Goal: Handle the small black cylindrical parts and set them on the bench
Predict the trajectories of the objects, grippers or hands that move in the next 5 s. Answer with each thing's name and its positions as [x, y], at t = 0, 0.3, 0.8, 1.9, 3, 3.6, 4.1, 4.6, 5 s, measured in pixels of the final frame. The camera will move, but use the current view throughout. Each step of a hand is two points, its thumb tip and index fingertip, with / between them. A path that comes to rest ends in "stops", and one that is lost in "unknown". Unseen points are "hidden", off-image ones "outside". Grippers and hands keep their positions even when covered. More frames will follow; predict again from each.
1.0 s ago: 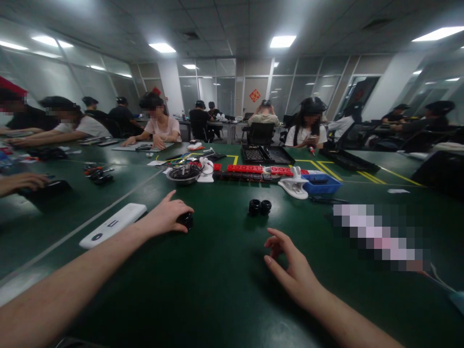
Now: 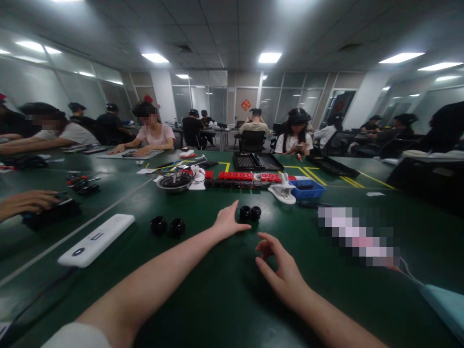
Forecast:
small black cylindrical part: [245, 214] [242, 217] [248, 277] [245, 272] [249, 269] stops
left hand: [249, 226]/[239, 200] [246, 225]/[243, 210] [260, 301]/[258, 264] [256, 301]/[253, 271] [257, 299]/[256, 267] [255, 301]/[257, 268] [255, 304]/[258, 270] [256, 303]/[259, 267] [252, 304]/[256, 264]
right hand: [260, 259]/[257, 235] [264, 257]/[261, 233] [244, 284]/[250, 253] [256, 280]/[250, 249] [260, 288]/[249, 249] [256, 287]/[244, 259] [259, 290]/[245, 259] [260, 290]/[243, 250] [255, 290]/[245, 251]

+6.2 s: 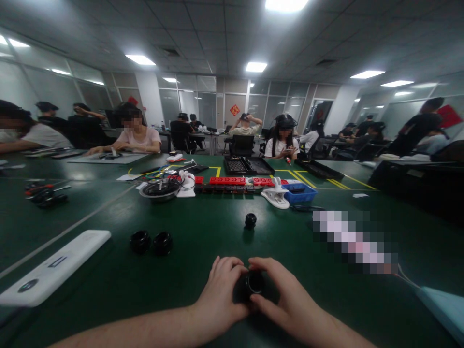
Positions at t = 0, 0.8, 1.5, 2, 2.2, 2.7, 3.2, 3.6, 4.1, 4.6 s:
left hand: [252, 308]/[251, 278] [252, 308]/[251, 279] [252, 307]/[252, 279] [251, 309]/[252, 281] [252, 307]/[254, 278] [252, 310]/[255, 276] [253, 311]/[254, 279] [253, 315]/[255, 283] [255, 319]/[256, 284] [254, 319]/[257, 283]
right hand: [260, 297]/[248, 263] [258, 298]/[252, 251] [256, 295]/[250, 257] [254, 302]/[248, 257] [261, 297]/[250, 257] [261, 300]/[247, 262] [259, 299]/[248, 264] [256, 304]/[248, 263] [256, 308]/[247, 263] [258, 311]/[246, 263]

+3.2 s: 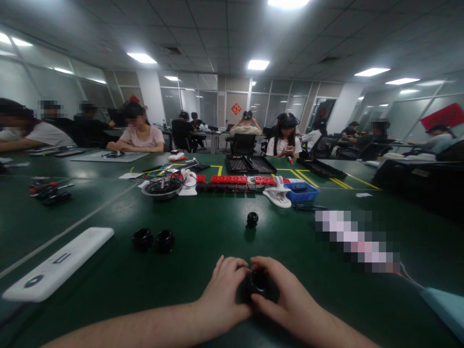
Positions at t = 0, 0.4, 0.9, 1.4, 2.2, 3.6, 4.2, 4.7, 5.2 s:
left hand: [255, 309]/[256, 277] [255, 313]/[257, 281] [257, 317]/[258, 282] [255, 317]/[258, 282] [257, 315]/[254, 287] [260, 318]/[253, 291] [260, 317]/[255, 290] [257, 317]/[253, 292] [259, 317]/[252, 293]
right hand: [261, 297]/[250, 262] [258, 302]/[250, 261] [258, 306]/[249, 262] [260, 309]/[248, 261] [260, 301]/[252, 261] [261, 313]/[248, 263] [264, 308]/[251, 259] [264, 311]/[249, 262] [268, 311]/[248, 266]

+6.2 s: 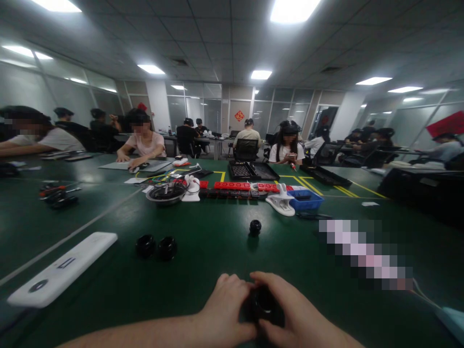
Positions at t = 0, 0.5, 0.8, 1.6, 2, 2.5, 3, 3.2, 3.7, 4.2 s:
left hand: [258, 334]/[257, 304] [261, 332]/[259, 304] [265, 335]/[257, 303] [263, 334]/[255, 307] [258, 330]/[254, 308] [264, 334]/[265, 296] [262, 334]/[258, 302] [265, 338]/[255, 303] [264, 339]/[259, 298] [261, 334]/[260, 300]

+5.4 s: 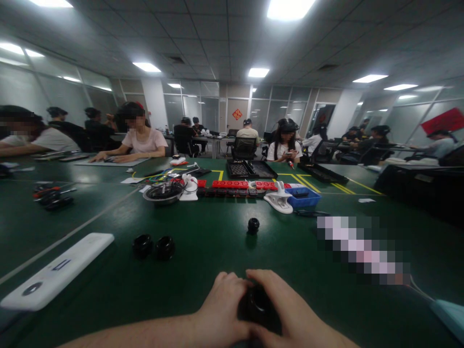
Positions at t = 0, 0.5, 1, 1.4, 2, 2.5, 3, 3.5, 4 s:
right hand: [263, 331]/[247, 277] [265, 328]/[245, 281] [268, 325]/[247, 280] [263, 318]/[252, 273] [262, 316]/[251, 274] [261, 324]/[251, 275] [263, 320]/[249, 275] [265, 326]/[249, 275] [269, 324]/[250, 277]

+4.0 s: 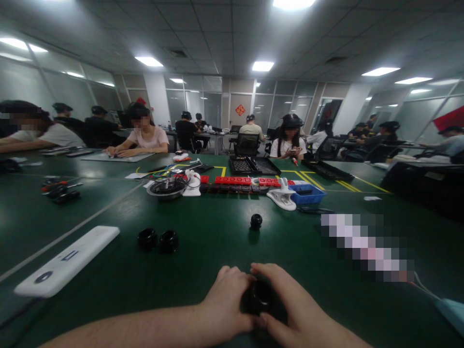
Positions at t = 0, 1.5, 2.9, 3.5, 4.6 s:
right hand: [271, 317]/[253, 271] [267, 306]/[255, 272] [264, 312]/[255, 266] [263, 317]/[254, 265] [267, 310]/[257, 261]

